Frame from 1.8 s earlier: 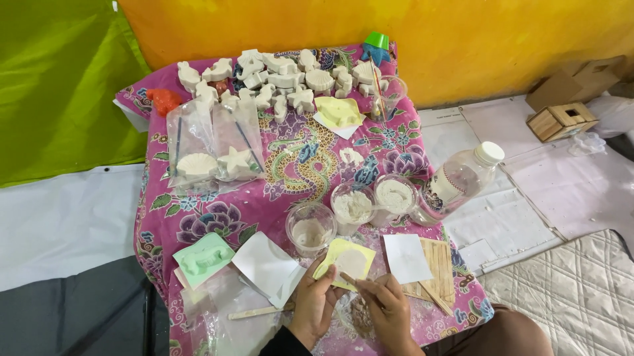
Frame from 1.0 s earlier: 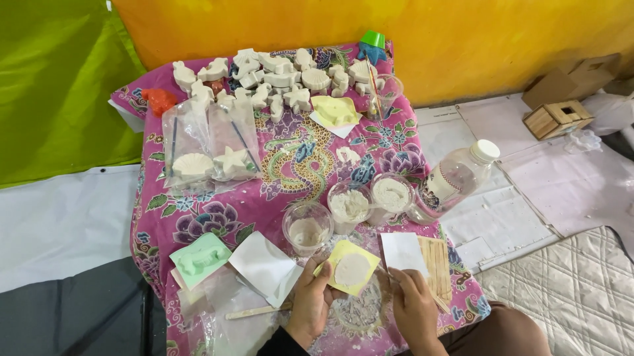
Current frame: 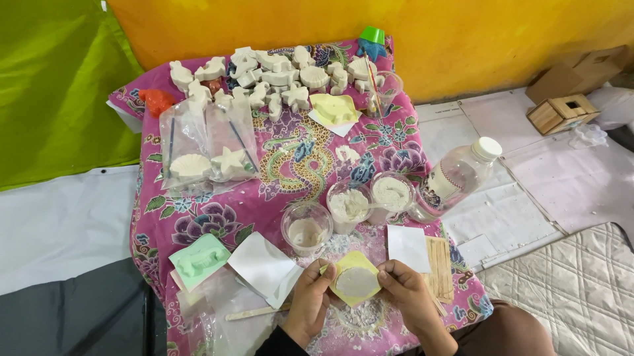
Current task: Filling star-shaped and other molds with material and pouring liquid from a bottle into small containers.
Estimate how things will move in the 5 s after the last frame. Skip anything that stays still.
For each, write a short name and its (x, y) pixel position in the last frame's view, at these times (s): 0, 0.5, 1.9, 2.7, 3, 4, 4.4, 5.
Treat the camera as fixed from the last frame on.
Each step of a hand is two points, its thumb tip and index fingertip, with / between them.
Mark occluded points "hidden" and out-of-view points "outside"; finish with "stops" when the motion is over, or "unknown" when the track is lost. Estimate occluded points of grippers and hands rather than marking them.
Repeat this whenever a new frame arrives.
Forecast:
yellow silicone shell mold: (355, 277) (356, 278) (352, 270) (357, 269) (355, 271) (366, 269) (358, 273) (361, 272)
left hand: (331, 266)/(337, 270) (332, 267)/(336, 273) (328, 266)/(333, 267) (348, 279)/(347, 262) (348, 282)/(348, 263) (359, 293)/(351, 260) (358, 291)/(352, 263) (358, 296)/(352, 263)
right hand: (381, 273)/(375, 276) (384, 273)/(375, 274) (376, 274)/(371, 276) (377, 280)/(373, 276) (369, 288)/(367, 281) (384, 269)/(385, 280) (372, 277)/(369, 275) (377, 264)/(374, 270)

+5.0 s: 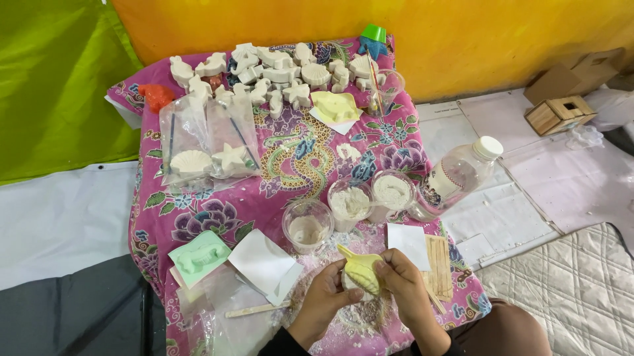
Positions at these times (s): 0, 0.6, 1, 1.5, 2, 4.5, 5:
yellow silicone shell mold: (364, 271) (368, 267) (391, 250) (392, 267) (395, 272) hidden hidden
white plaster seashell: (357, 286) (358, 284) (359, 283) (358, 281) (359, 287) (262, 53) (251, 85)
left hand: (360, 295)/(354, 262) (360, 294)/(351, 262) (359, 295)/(353, 261) (344, 287)/(352, 258) (346, 280)/(354, 256) unknown
right hand: (379, 263)/(376, 269) (388, 256)/(380, 259) (412, 248)/(405, 243) (409, 256)/(407, 243) (391, 279)/(384, 256) (261, 74)/(252, 27) (268, 93)/(241, 39)

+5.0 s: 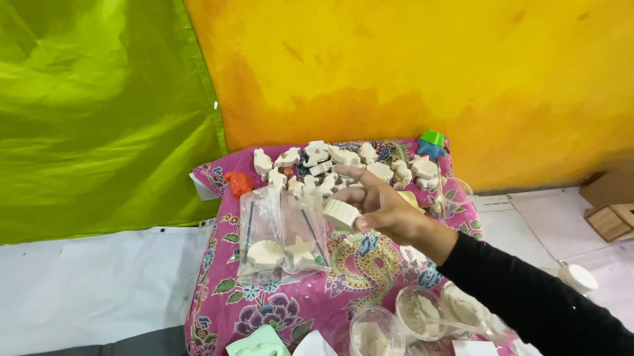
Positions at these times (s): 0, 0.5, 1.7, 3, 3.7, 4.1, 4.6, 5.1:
white plaster seashell: (341, 214) outside outside outside outside stops
right hand: (359, 226)/(334, 171) outside/(392, 350) outside outside outside outside stops

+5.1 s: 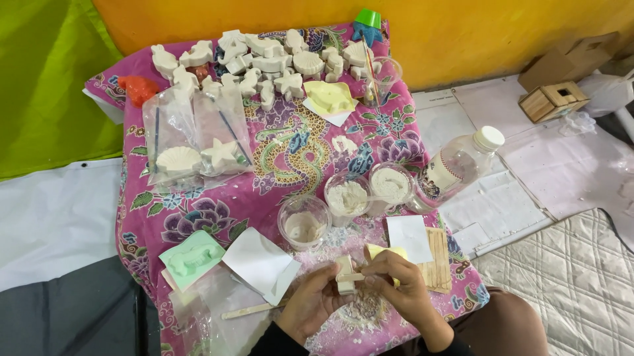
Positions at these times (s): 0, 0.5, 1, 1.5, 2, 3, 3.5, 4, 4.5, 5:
white plaster seashell: (345, 275) (343, 272) (344, 274) (342, 273) (353, 277) (354, 277) (356, 280) stops
wooden craft stick: (354, 277) (354, 287) (351, 282) (353, 283) (369, 260) (359, 282) (362, 260) (363, 265) (366, 267) (366, 270)
left hand: (334, 267)/(348, 267) (331, 263)/(348, 265) (330, 262)/(349, 263) (327, 261)/(348, 265) (341, 275)/(350, 259) (345, 277)/(349, 258) (353, 292)/(352, 262) stops
right hand: (364, 282)/(361, 275) (364, 286)/(362, 282) (365, 276)/(360, 271) (374, 275)/(366, 272) (382, 270)/(376, 260) (373, 286)/(366, 277) (377, 270)/(370, 261) (377, 275)/(371, 267) (379, 279)/(372, 270) (381, 282)/(373, 272)

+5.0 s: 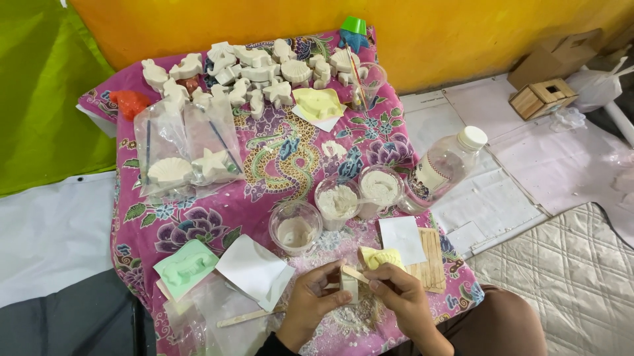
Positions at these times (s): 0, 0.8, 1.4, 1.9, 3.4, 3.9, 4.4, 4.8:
white plaster seashell: (349, 285) (348, 283) (346, 281) (345, 279) (340, 276) stops
wooden craft stick: (358, 274) (358, 273) (357, 271) (357, 278) (355, 274) (361, 261) (354, 265) (351, 268)
left hand: (349, 299)/(345, 262) (351, 300)/(346, 262) (349, 299)/(343, 260) (344, 292)/(339, 260) (325, 278)/(337, 253) (330, 284)/(337, 253) (337, 288)/(337, 252) (341, 293)/(332, 254)

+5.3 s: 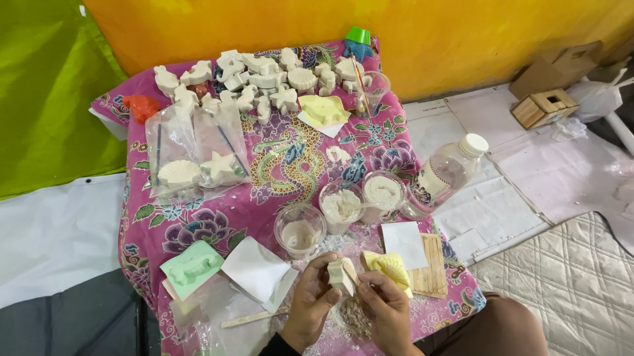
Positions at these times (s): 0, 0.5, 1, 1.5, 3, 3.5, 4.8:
white plaster seashell: (341, 276) (342, 278) (341, 277) (342, 278) (341, 283) (335, 270) (333, 265)
left hand: (343, 295)/(335, 256) (342, 295)/(336, 256) (342, 295)/(335, 256) (343, 296)/(336, 256) (324, 274)/(346, 265) (321, 269)/(329, 245) (317, 268)/(323, 247)
right hand: (364, 288)/(361, 278) (364, 287)/(360, 277) (366, 287)/(361, 278) (367, 286)/(363, 278) (372, 271)/(365, 267) (366, 274)/(361, 268) (356, 286)/(353, 274)

